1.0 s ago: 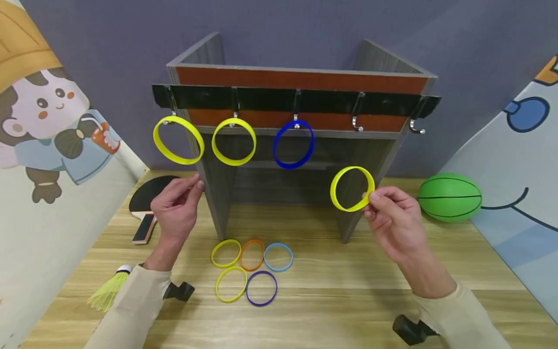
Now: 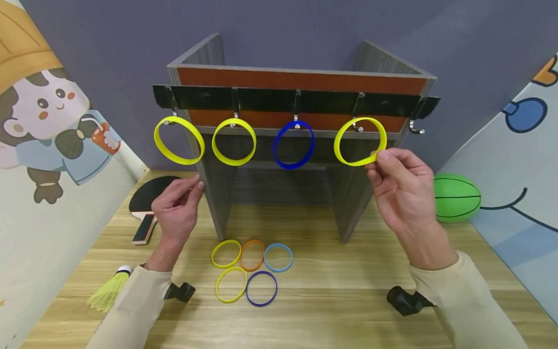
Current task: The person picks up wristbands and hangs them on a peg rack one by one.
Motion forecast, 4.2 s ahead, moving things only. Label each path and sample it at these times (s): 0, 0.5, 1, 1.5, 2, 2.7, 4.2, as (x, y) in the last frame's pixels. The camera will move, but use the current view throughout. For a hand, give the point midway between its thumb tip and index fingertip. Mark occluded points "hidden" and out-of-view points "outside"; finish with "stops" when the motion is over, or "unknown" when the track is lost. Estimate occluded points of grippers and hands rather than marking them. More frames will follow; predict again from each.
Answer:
yellow wristband: (360, 142) (355, 145) (353, 148) stops
right hand: (386, 153) (380, 156) (375, 161) (372, 176) (344, 210) (307, 242) (292, 256)

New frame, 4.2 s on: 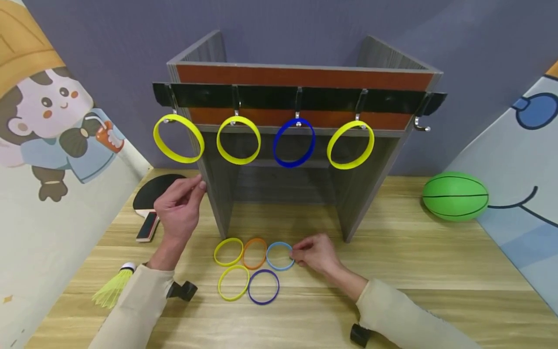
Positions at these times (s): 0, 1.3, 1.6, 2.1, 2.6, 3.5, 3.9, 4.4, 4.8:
light blue wristband: (280, 256) (292, 256) (299, 250) (318, 238) (342, 221) (398, 171) (414, 152) (418, 147) (413, 145)
right hand: (294, 255) (309, 254) (317, 249) (338, 235) (365, 218) (428, 165) (446, 146) (448, 137) (440, 140)

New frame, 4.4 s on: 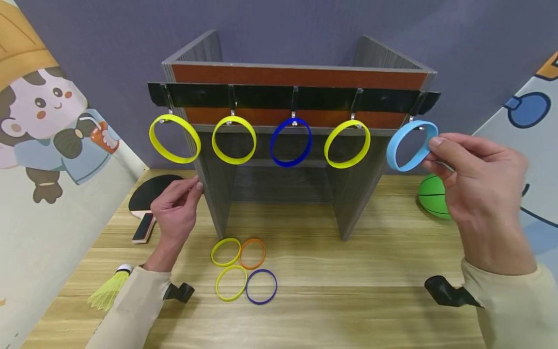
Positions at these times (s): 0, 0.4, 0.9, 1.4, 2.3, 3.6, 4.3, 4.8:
right hand: (442, 136) (434, 139) (427, 152) (381, 187) (301, 248) (274, 285) (278, 287) (281, 287)

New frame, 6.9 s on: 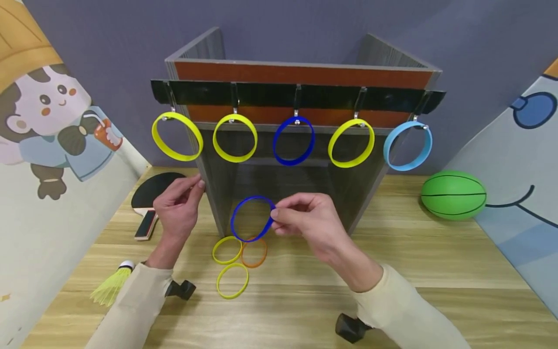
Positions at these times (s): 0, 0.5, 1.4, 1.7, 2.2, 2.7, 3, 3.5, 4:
dark blue wristband: (253, 219) (225, 200) (173, 153) (165, 141) (171, 137) stops
right hand: (275, 215) (250, 196) (201, 154) (191, 142) (195, 137) (194, 149) (200, 163) (225, 210) (250, 236)

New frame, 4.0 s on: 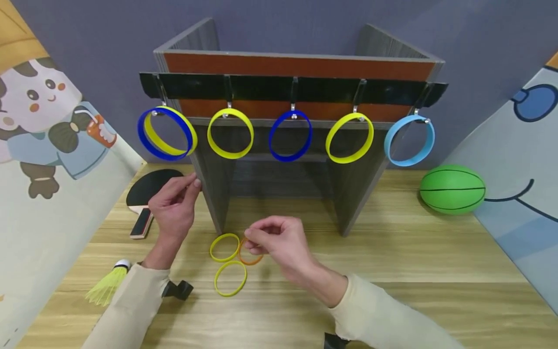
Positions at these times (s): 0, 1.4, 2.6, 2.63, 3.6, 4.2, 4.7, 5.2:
orange wristband: (250, 251) (250, 251) (252, 253) (252, 253) (253, 244) (255, 219) (249, 206) (233, 193)
right hand: (247, 234) (264, 248) (266, 248) (266, 248) (269, 240) (273, 221) (269, 209) (256, 193)

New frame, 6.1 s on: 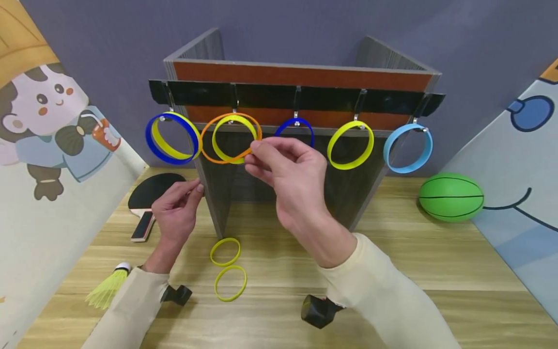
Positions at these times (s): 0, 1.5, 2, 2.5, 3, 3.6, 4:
right hand: (256, 142) (264, 198) (247, 252) (247, 283) stops

